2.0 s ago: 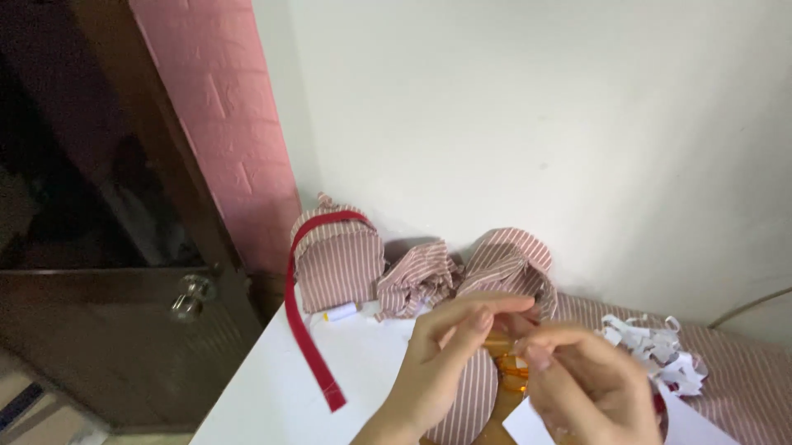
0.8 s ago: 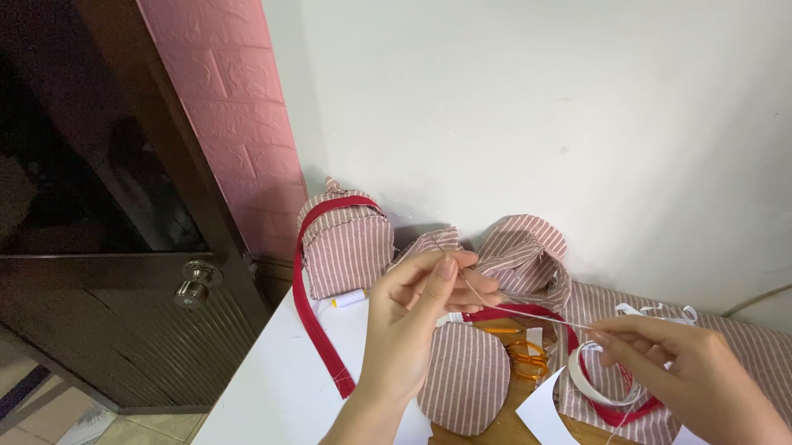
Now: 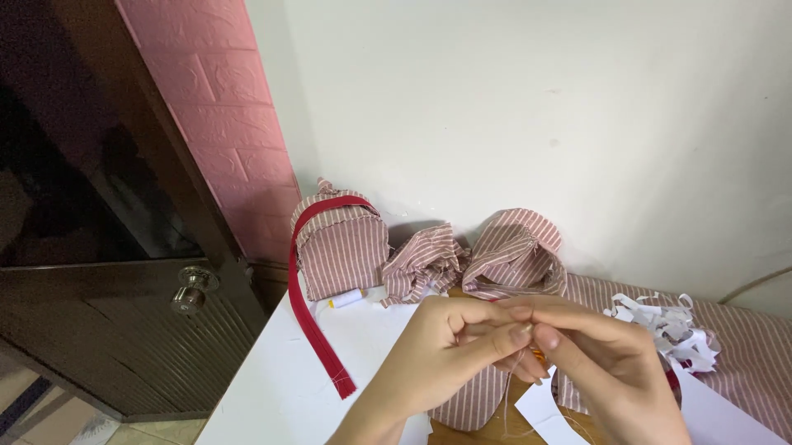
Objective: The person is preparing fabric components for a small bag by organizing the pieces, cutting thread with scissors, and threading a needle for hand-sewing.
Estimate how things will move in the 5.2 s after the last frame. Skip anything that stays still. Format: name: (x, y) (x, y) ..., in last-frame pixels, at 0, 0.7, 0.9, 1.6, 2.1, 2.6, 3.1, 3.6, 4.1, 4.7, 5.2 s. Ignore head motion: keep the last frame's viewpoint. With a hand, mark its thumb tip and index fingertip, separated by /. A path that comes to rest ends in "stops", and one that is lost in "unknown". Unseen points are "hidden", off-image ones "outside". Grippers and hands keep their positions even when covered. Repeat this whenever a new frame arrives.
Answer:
white sewing thread: (521, 345) (535, 303) (530, 307) (530, 305) (528, 303) (521, 295) (522, 295) (521, 295) (521, 293) (519, 310) (540, 318)
thin metal sewing needle: (494, 292) (522, 302) (524, 300) (527, 300) (525, 299) hidden hidden hidden hidden hidden hidden
left hand: (530, 337)/(548, 340) (511, 316)/(506, 266) (510, 312)/(505, 264) (515, 315)/(508, 269) (516, 313)/(511, 269) (511, 309)/(507, 270) (511, 306)/(505, 264) (509, 306)/(506, 269) (505, 307)/(503, 263) (509, 309)/(501, 273) (492, 292)/(505, 268)
right hand: (543, 336)/(517, 311) (540, 327)/(536, 309) (535, 328)/(531, 312) (538, 327)/(529, 318) (548, 325)/(533, 298) (544, 316)/(532, 295) (541, 319)/(531, 293) (545, 314)/(532, 294) (541, 310)/(533, 291) (530, 325)/(525, 311) (558, 329)/(553, 318)

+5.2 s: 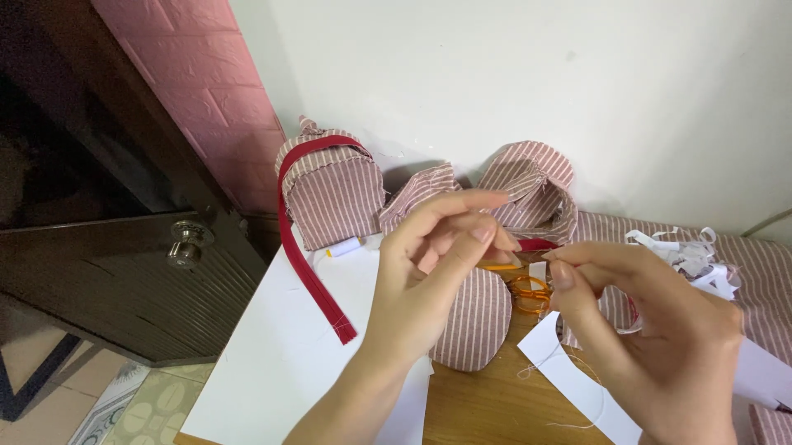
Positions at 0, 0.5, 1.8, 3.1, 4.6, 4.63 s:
white sewing thread: (546, 257) (541, 253) (530, 251) (527, 254) (529, 243) (530, 243)
left hand: (489, 230)/(505, 201) (518, 268)/(504, 218) (519, 267)/(508, 212) (515, 262)/(510, 216) stops
right hand: (566, 269)/(562, 257) (559, 273)/(552, 252) (553, 272)/(546, 246) (548, 278)/(535, 255) (547, 271)/(537, 237) (548, 273)/(538, 237)

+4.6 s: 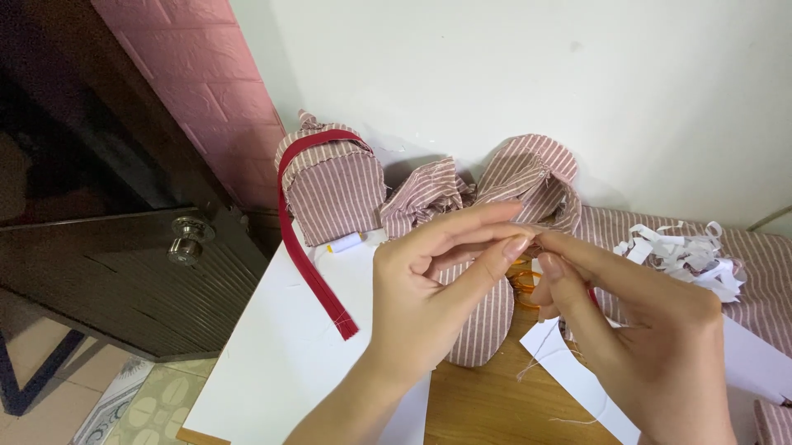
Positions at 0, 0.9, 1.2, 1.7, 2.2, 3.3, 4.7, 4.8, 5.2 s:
left hand: (518, 253)/(515, 209) (528, 262)/(525, 215) (526, 259)/(525, 216) (526, 259)/(525, 215) (517, 255)/(515, 209) (503, 245)/(496, 193) (525, 260)/(521, 207) (521, 257)/(518, 208) (530, 262)/(523, 221)
right hand: (552, 268)/(542, 232) (560, 265)/(547, 236) (564, 260)/(549, 236) (565, 259)/(553, 238) (571, 253)/(561, 234) (558, 267)/(545, 245) (566, 259)/(549, 238) (561, 263)/(544, 236) (555, 267)/(543, 245)

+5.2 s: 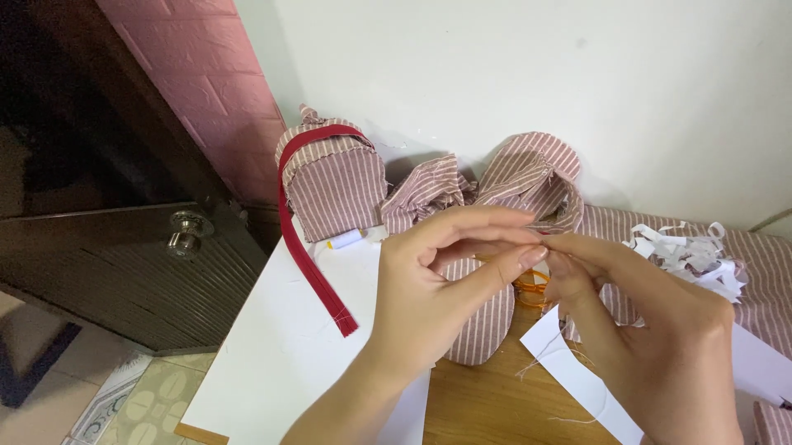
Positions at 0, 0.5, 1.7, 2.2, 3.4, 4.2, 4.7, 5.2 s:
left hand: (536, 261)/(530, 220) (531, 253)/(532, 227) (527, 253)/(527, 237) (528, 256)/(528, 240) (529, 257)/(528, 237) (527, 258)/(526, 231) (524, 257)/(522, 226) (521, 252)/(519, 223)
right hand: (560, 267)/(549, 244) (554, 270)/(550, 252) (557, 264)/(546, 233) (569, 263)/(547, 235) (569, 260)/(549, 237) (576, 257)/(560, 237) (574, 255)/(560, 237) (570, 253)/(561, 239)

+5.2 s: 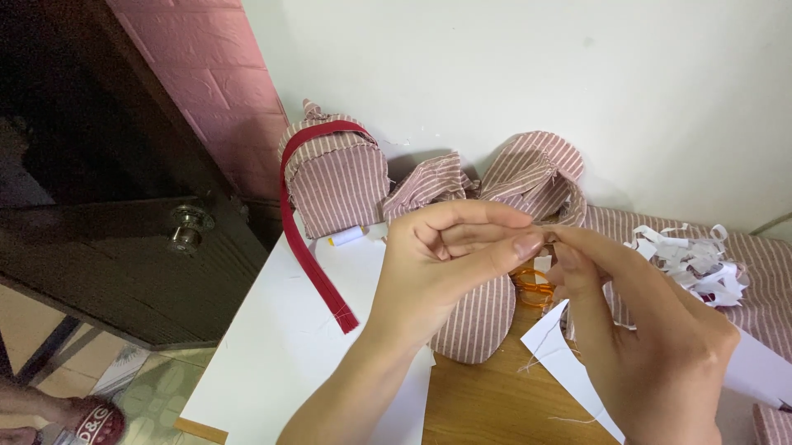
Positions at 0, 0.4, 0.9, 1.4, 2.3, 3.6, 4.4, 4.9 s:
white sewing thread: (551, 237) (554, 233) (550, 244) (547, 238) (550, 233) (548, 233) (536, 251) (540, 220)
left hand: (527, 250)/(525, 221) (528, 254)/(525, 221) (535, 258)/(526, 220) (526, 243)/(522, 216) (535, 255)/(531, 227) (520, 235)/(529, 205) (527, 248)/(523, 201) (466, 198)/(482, 184)
right hand: (575, 252)/(566, 238) (581, 247)/(577, 236) (564, 257)/(566, 248) (577, 252)/(566, 242) (577, 250)/(560, 231) (573, 252)/(564, 235) (558, 274)/(549, 256) (594, 255)/(590, 230)

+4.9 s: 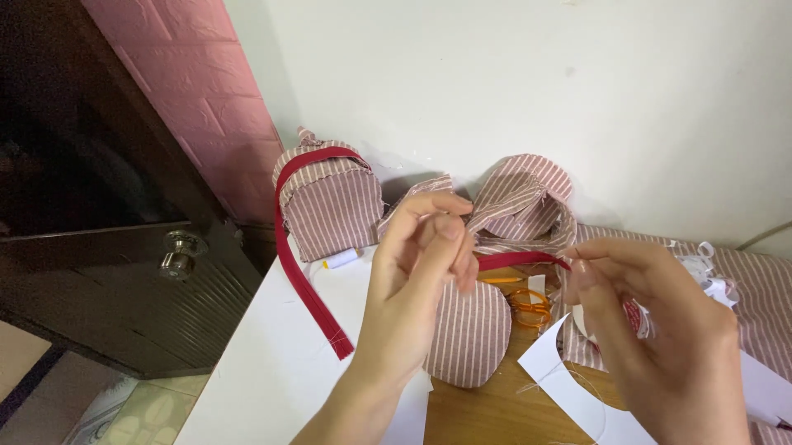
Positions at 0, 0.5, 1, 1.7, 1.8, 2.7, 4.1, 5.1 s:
white sewing thread: (532, 248) (567, 281) (548, 288) (555, 305) (555, 303) (561, 297) (553, 283) (558, 372)
left hand: (459, 229)/(474, 216) (530, 297)/(508, 231) (532, 289)/(515, 244) (532, 305)/(491, 322) (529, 302)/(490, 324) (539, 302)/(495, 337) (530, 292)/(498, 315) (504, 267)/(497, 266)
right hand: (586, 281)/(581, 256) (600, 287)/(581, 266) (573, 307)/(557, 285) (568, 314)/(558, 314) (568, 322)/(559, 321) (561, 316)/(551, 318) (572, 302)/(558, 295) (589, 340)/(584, 333)

